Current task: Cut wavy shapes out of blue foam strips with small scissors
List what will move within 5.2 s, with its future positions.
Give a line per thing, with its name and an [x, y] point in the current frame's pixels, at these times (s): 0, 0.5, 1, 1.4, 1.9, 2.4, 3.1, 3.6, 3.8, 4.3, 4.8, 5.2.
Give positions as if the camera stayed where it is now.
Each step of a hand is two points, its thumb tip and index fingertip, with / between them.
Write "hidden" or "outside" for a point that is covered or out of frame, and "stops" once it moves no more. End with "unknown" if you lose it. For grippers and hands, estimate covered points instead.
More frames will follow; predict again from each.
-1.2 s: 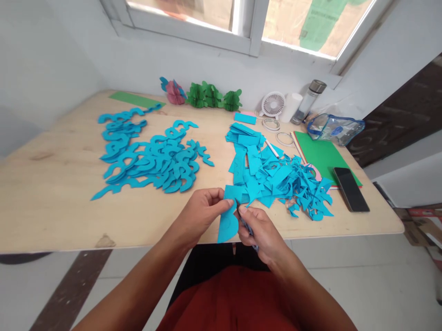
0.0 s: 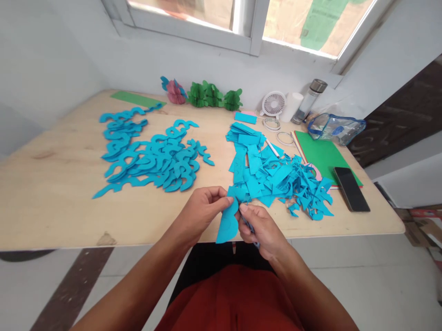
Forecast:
blue foam strip: [229, 217] [231, 219] [235, 221] [238, 222] [239, 225] [240, 226] [242, 227] [241, 226] [241, 226] [238, 225] [236, 227] [233, 230]
right hand: [240, 204]/[237, 221] [242, 206]/[238, 223] [245, 207]/[243, 224] [247, 205]/[247, 224] [247, 204]/[248, 222] [247, 204]/[250, 224] [248, 204]/[250, 222] [248, 203]/[250, 220] [248, 203]/[249, 221] [245, 203]/[249, 222] stops

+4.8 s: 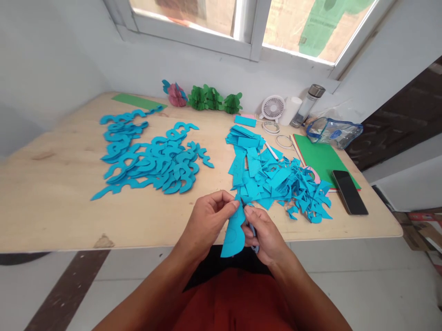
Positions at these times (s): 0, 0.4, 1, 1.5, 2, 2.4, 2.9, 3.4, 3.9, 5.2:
small scissors: [249, 224] [250, 226] [249, 227] [247, 226] [250, 224] [250, 226] [252, 218] [254, 202] [254, 196] [245, 213]
blue foam strip: [235, 230] [233, 232] [226, 232] [226, 232] [225, 234] [224, 235] [224, 227] [235, 201] [230, 189] [227, 186]
left hand: [242, 201]/[235, 213] [242, 204]/[236, 214] [243, 203]/[237, 212] [243, 203]/[237, 213] [245, 205]/[238, 214] [245, 207]/[239, 217] [243, 200]/[237, 209] [236, 191]/[230, 194] [237, 195]/[233, 198] [240, 190]/[231, 203]
right hand: [245, 207]/[247, 226] [245, 208]/[247, 228] [244, 209]/[242, 228] [243, 208]/[246, 228] [245, 207]/[248, 230] [245, 209]/[247, 229] [250, 205]/[244, 220] [240, 206]/[245, 211] [241, 199]/[246, 204] [245, 194]/[236, 211]

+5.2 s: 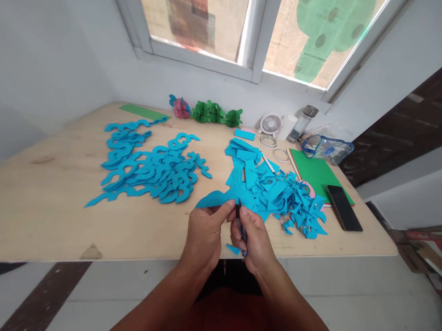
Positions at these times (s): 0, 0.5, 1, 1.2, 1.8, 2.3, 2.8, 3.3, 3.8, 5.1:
small scissors: [241, 225] [241, 225] [242, 225] [242, 226] [243, 227] [249, 224] stops
blue foam strip: [224, 198] [224, 197] [225, 197] [225, 197] [228, 200] [235, 206] [235, 209] [236, 211] [234, 214] [232, 216]
left hand: [237, 202]/[227, 214] [238, 201]/[228, 213] [237, 201]/[228, 214] [238, 202]/[228, 215] [241, 204]/[230, 218] [230, 207]/[224, 215] [232, 211]/[227, 216] [237, 212]/[232, 218] [236, 215]/[229, 220] [229, 214]/[224, 221]
right hand: [242, 206]/[232, 223] [241, 206]/[234, 225] [240, 205]/[232, 223] [240, 207]/[233, 224] [241, 209]/[235, 227] [245, 213]/[240, 232] [244, 214]/[242, 233] [245, 217]/[244, 235] [245, 219]/[246, 240] [239, 224]/[231, 214]

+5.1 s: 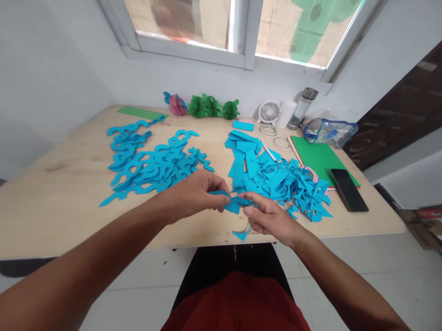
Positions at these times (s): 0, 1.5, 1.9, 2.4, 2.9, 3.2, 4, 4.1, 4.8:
small scissors: [251, 208] [249, 213] [250, 215] [250, 216] [249, 216] [248, 214] [241, 210] stops
blue foam strip: [233, 202] [233, 203] [232, 204] [232, 204] [232, 206] [232, 205] [236, 187] stops
left hand: [230, 201]/[226, 208] [230, 200]/[227, 208] [231, 201]/[229, 210] [231, 202]/[227, 210] [230, 202]/[228, 211] [229, 202]/[228, 211] [237, 191]/[233, 193] stops
right hand: [241, 209]/[233, 201] [244, 207]/[255, 225] [245, 207]/[248, 224] [245, 209]/[249, 227] [244, 210]/[247, 229] [243, 210]/[254, 228] [239, 198]/[232, 211] stops

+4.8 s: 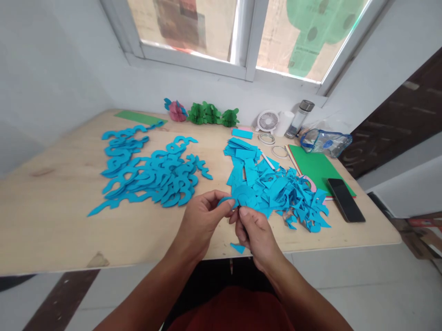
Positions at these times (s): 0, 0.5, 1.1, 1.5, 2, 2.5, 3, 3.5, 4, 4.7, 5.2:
small scissors: [242, 221] [242, 221] [242, 220] [243, 220] [246, 223] [256, 209] [264, 209] [281, 202] [250, 210] [257, 223] [253, 218]
blue foam strip: [236, 198] [237, 198] [237, 198] [237, 198] [236, 200] [232, 208] [216, 201] [219, 202] [234, 203] [235, 215] [239, 224]
left hand: [238, 201]/[235, 208] [237, 201]/[235, 208] [239, 203]/[235, 209] [239, 203]/[235, 209] [236, 202]/[232, 204] [239, 204]/[235, 205] [225, 194]/[218, 198] [226, 195]/[221, 196] [233, 203]/[231, 205] [234, 204]/[229, 210] [242, 210]/[236, 213]
right hand: [240, 207]/[233, 224] [240, 207]/[234, 226] [240, 206]/[233, 225] [241, 206]/[234, 225] [244, 208]/[235, 220] [241, 207]/[246, 217] [248, 207]/[253, 211] [269, 196]/[265, 198] [235, 211]/[238, 216] [254, 208]/[238, 217] [244, 225]/[235, 216]

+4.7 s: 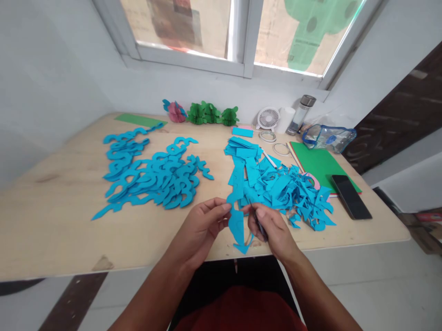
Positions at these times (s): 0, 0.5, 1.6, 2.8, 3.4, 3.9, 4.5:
small scissors: [259, 223] [254, 219] [256, 217] [254, 211] [261, 205] [248, 229] [249, 233]
blue foam strip: [235, 216] [240, 225] [244, 228] [236, 197] [242, 199] [238, 199] [240, 205]
left hand: [235, 205]/[230, 212] [242, 211]/[237, 215] [248, 213]/[240, 217] [238, 211]/[235, 217] [246, 218]/[242, 222] [235, 209]/[229, 212] [244, 213]/[238, 219]
right hand: [255, 209]/[239, 218] [246, 226]/[237, 217] [249, 223]/[253, 229] [239, 215]/[243, 219] [247, 204]/[249, 211] [247, 219]/[238, 229] [244, 217]/[237, 230]

